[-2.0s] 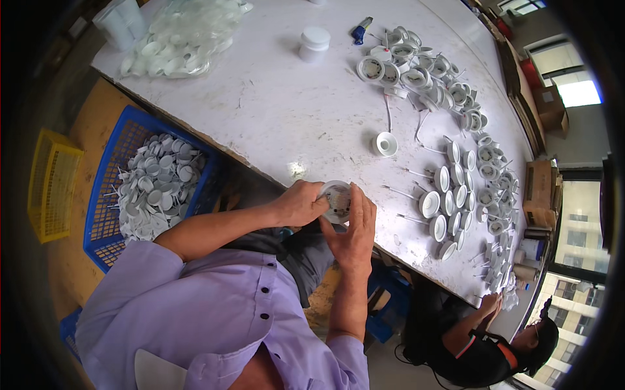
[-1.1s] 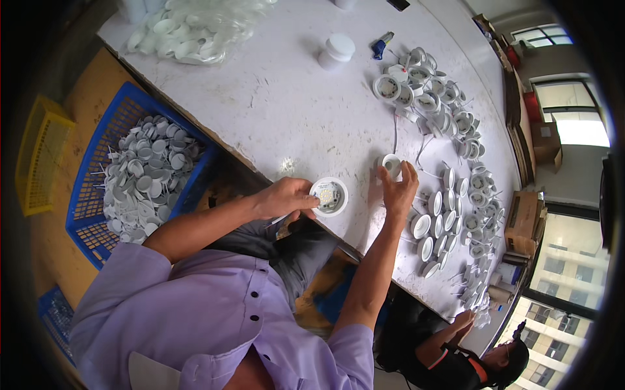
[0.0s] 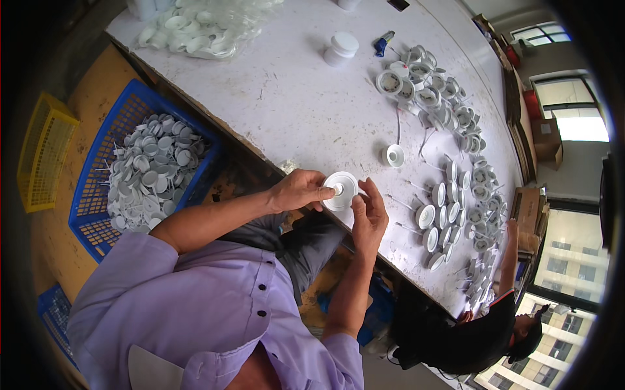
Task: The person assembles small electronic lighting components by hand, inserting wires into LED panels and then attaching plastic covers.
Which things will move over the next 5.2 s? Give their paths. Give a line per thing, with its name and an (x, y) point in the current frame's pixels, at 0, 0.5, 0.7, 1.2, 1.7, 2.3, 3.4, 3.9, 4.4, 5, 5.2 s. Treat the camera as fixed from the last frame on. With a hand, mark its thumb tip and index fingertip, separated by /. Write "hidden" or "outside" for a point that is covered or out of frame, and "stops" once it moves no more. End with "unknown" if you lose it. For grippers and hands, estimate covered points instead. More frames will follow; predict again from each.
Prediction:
white round LED lamp housing with wire: (341, 191) (340, 196) (338, 197) (348, 200) (413, 197) (439, 169) hidden (440, 170) stops
white round LED lamp housing with wire: hidden hidden hidden hidden hidden hidden (441, 173) (386, 190) (362, 212) (347, 209) (346, 209)
white plastic reflector cone: (341, 191) (340, 196) (338, 197) (348, 200) (414, 197) (440, 170) hidden (441, 170) stops
left hand: (332, 193)/(332, 192) (326, 194)/(327, 190) (326, 194)/(328, 188) (335, 201)/(332, 198) (377, 205)/(376, 195) (363, 206)/(366, 206) (418, 212)/(420, 164) (381, 212)/(388, 197) (351, 228)/(361, 215) (336, 211)/(349, 208) (334, 209)/(344, 204)
right hand: (353, 197)/(369, 180) (348, 193)/(351, 188) (346, 195)/(350, 190) (352, 210)/(375, 195) (395, 207)/(417, 185) (428, 180)/(443, 163) (431, 188)/(446, 185) (375, 227)/(423, 218) (346, 231)/(389, 201) (333, 224)/(373, 209) (333, 225)/(373, 209)

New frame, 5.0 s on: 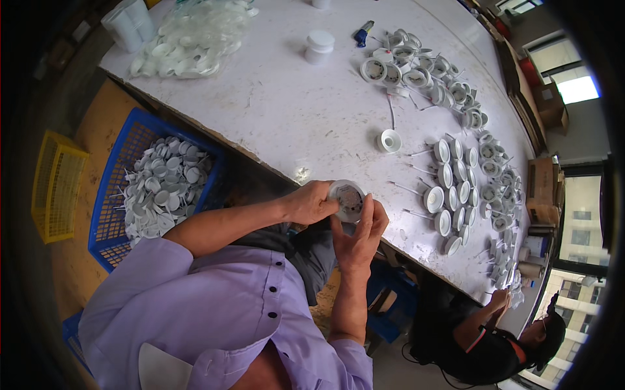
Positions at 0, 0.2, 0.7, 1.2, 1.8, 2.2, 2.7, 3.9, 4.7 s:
white round LED lamp housing with wire: (346, 201) (346, 201) (344, 200) (341, 189) (333, 178) (335, 176) (337, 176) (343, 191) (425, 176)
white plastic reflector cone: (390, 140) (390, 140) (390, 140) (390, 140) (392, 142) (398, 142) (341, 179) (343, 191) (426, 176)
left hand: (336, 204)/(349, 199) (334, 202)/(345, 197) (336, 204)/(348, 203) (330, 200)/(343, 195) (326, 187)/(329, 188) (329, 186)/(331, 186) (332, 183)/(334, 185) (333, 196)/(339, 195) (390, 192)/(389, 187)
right hand: (335, 218)/(369, 196) (336, 219)/(369, 196) (332, 217)/(367, 196) (332, 208)/(365, 181) (381, 151)/(405, 138) (391, 149)/(411, 137) (337, 199)/(352, 162) (354, 192)/(356, 183) (412, 188)/(431, 161)

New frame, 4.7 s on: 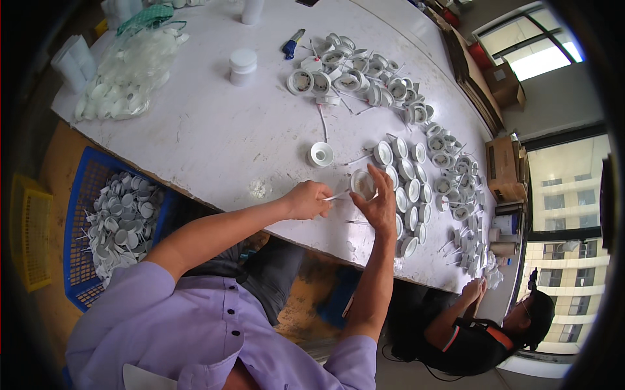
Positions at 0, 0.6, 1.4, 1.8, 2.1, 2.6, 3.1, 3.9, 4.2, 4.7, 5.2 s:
white round LED lamp housing with wire: (363, 184) (370, 174) stops
white round LED lamp housing with wire: hidden hidden (388, 97) (351, 165) (300, 225) (278, 230) (266, 245) (265, 255) (269, 244) (259, 212) (259, 213)
white plastic reflector cone: (364, 184) (371, 173) stops
left hand: (330, 205)/(330, 199) (323, 209)/(321, 204) (252, 147)/(288, 159) (291, 175)/(312, 148) (285, 236)/(296, 226) (268, 225)/(276, 219) (260, 238)/(249, 238) (258, 253)/(256, 245) (259, 244)/(260, 248) (247, 214)/(256, 219) (248, 217)/(256, 220)
right hand: (353, 197)/(370, 166) (370, 184)/(382, 157) (385, 101)/(390, 109) (349, 176)/(359, 175) (299, 221)/(320, 210) (272, 244)/(286, 204) (276, 260)/(250, 229) (276, 268)/(249, 240) (277, 267)/(260, 228) (320, 163)/(342, 148) (321, 163)/(342, 149)

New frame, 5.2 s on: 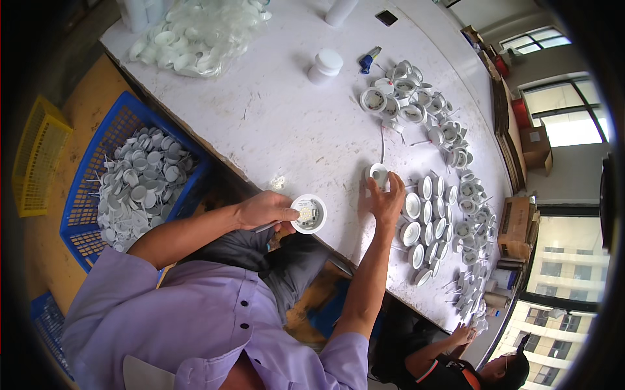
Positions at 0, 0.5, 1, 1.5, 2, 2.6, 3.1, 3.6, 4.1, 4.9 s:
white round LED lamp housing with wire: (308, 214) (310, 214) (318, 210) (317, 218) (318, 221) (325, 225) (371, 237) (401, 223) (408, 221) (403, 216)
white plastic reflector cone: (378, 175) (386, 174) (325, 213) (318, 217) (319, 220) (324, 223) (368, 235) (398, 223) (406, 221) hidden
left hand: (297, 214)/(301, 219) (300, 214)/(304, 220) (313, 208)/(313, 217) (308, 221)/(312, 217) (306, 219)/(308, 216) (313, 224)/(313, 224) (352, 237)/(351, 234) (354, 229)/(359, 224) (352, 232)/(357, 225) (343, 231)/(350, 227)
right hand: (370, 181)/(392, 174) (382, 181)/(396, 177) (319, 231)/(341, 202) (328, 219)/(333, 207) (329, 220)/(332, 211) (319, 241)/(354, 213) (354, 245)/(378, 224) (389, 232)/(404, 212) (395, 230)/(411, 212) (401, 203)/(414, 190)

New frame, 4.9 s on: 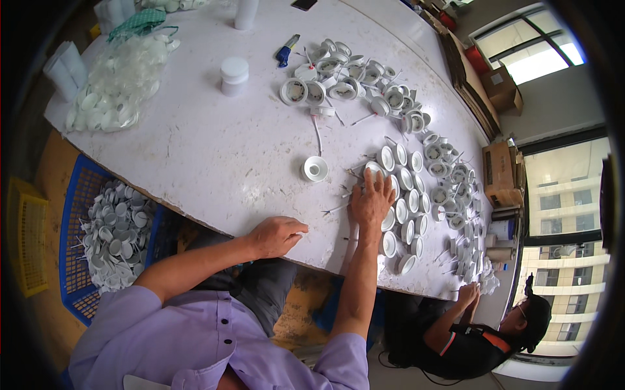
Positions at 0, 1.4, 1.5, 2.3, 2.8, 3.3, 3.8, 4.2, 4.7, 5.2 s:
white round LED lamp housing with wire: (361, 203) (380, 193) stops
white round LED lamp housing with wire: hidden (440, 145) (434, 147) (261, 243) (255, 251) (255, 250) (254, 245) (255, 242) (254, 236) (249, 222)
left hand: (299, 236)/(305, 230) (306, 237)/(312, 222) (307, 231)/(312, 213) (264, 249)/(278, 226) (254, 249)/(266, 235) (253, 247)/(266, 235) (250, 247)/(266, 233) (250, 244)/(267, 230) (254, 240)/(266, 226) (249, 235)/(256, 225)
right hand: (358, 188)/(369, 170) (436, 154)/(448, 150) (430, 159)/(441, 154) (265, 254)/(279, 218) (257, 260)/(265, 233) (257, 260)/(267, 232) (255, 256)/(263, 226) (256, 255)/(264, 223) (256, 255)/(270, 211) (311, 175)/(336, 158)

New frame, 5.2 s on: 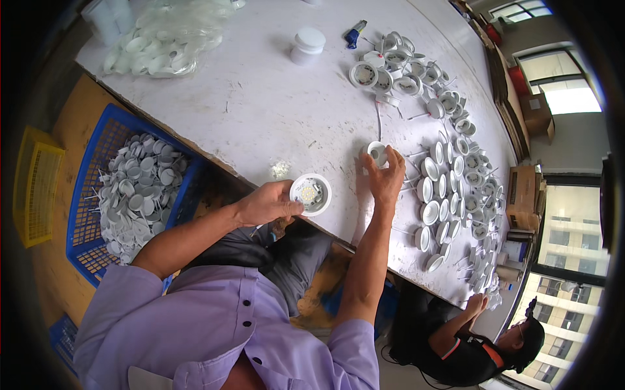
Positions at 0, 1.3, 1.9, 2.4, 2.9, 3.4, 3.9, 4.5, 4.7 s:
white round LED lamp housing with wire: (311, 194) (317, 208) (325, 210) (407, 220) (412, 216) stops
white round LED lamp housing with wire: hidden hidden hidden hidden hidden hidden (490, 202) (374, 205) (351, 219)
white plastic reflector cone: (377, 154) (317, 208) (325, 210) (408, 221) (413, 217) stops
left hand: (304, 207)/(309, 198) (310, 212)/(316, 205) (317, 213)/(321, 211) (380, 222)/(379, 213) (373, 218)/(378, 212) (348, 225)/(355, 220) (346, 224)/(354, 219) (369, 234)/(384, 177) (334, 247)/(348, 217)
right hand: (365, 159)/(390, 147) (328, 210)/(336, 192) (331, 217)/(350, 196) (390, 225)/(414, 206) (400, 221)/(419, 208) (473, 211)/(474, 217) (494, 208)/(492, 213) (390, 213)/(393, 209) (371, 219)/(373, 211)

